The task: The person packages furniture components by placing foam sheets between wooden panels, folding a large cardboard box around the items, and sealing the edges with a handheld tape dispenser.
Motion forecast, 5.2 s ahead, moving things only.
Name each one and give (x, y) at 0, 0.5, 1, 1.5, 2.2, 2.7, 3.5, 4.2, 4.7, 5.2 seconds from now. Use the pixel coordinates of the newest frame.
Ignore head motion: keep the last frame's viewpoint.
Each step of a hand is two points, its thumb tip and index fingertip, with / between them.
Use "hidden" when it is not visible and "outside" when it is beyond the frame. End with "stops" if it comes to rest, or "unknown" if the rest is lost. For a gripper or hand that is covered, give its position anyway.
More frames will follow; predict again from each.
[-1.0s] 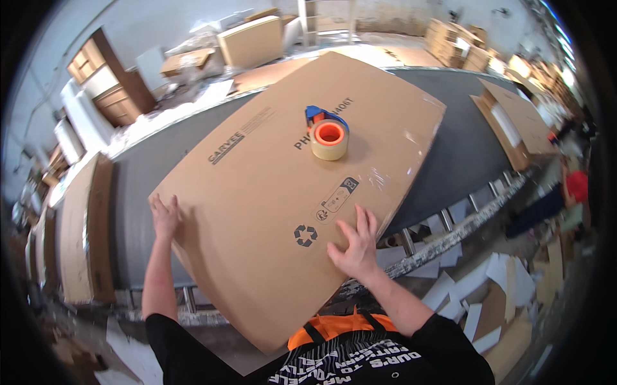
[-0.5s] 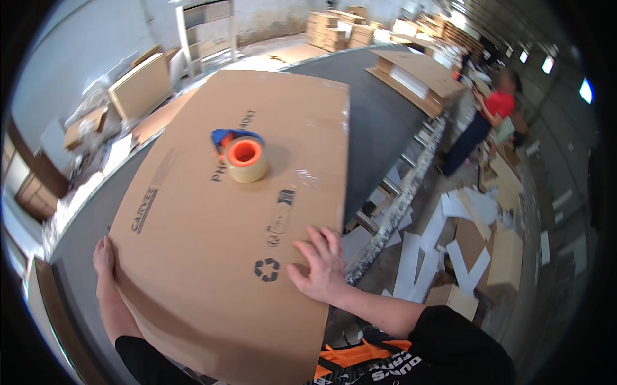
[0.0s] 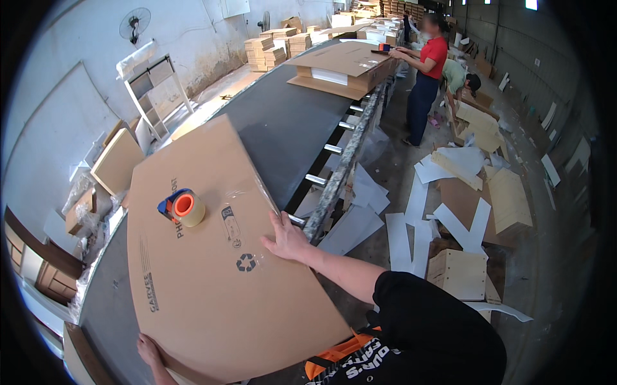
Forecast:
large GARVEE cardboard box: (207, 245) (227, 253) (240, 243) (242, 260) (237, 267) (203, 283) (214, 276) (219, 285) stops
blue and orange tape dispenser: (183, 207) (183, 207) (183, 207) (183, 207) (183, 207) (186, 256) (312, 215) (344, 270) (361, 290) (360, 281)
left hand: (138, 333)/(143, 340) (233, 375)/(210, 376) (291, 349)/(257, 338) (308, 321)/(286, 294) (325, 302)/(299, 276) (331, 297)/(309, 270) (323, 300)/(299, 275) (320, 304)/(295, 280) (315, 305)/(290, 282) (315, 312)/(291, 286)
right hand: (262, 242)/(274, 211) (348, 278)/(301, 251) (318, 274)/(303, 266) (372, 259)/(362, 268) (338, 228)/(329, 226) (186, 244)/(172, 238) (328, 209)/(297, 185) (355, 270)/(350, 262) (367, 289)/(357, 281) (370, 283)/(363, 273)

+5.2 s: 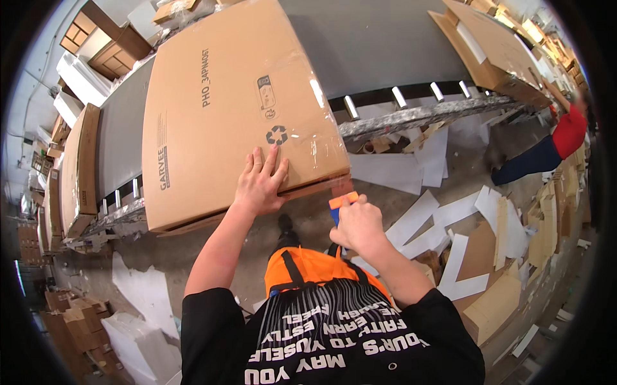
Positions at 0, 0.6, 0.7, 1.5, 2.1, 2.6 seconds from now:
large GARVEE cardboard box: (231, 114) (217, 116) (215, 117) (165, 120) (165, 128) (169, 138)
blue and orange tape dispenser: (343, 214) (313, 227) (312, 228) (190, 213) (212, 255) (206, 238)
left hand: (284, 198)/(285, 159) (282, 196)/(282, 157) (282, 197)/(281, 157) (198, 220)/(185, 190) (180, 226)/(167, 202) (165, 230)/(153, 210)
right hand: (342, 223)/(348, 209) (308, 237)/(317, 216) (306, 238)/(316, 217) (185, 214)/(192, 201) (204, 257)/(211, 246) (194, 232)/(207, 223)

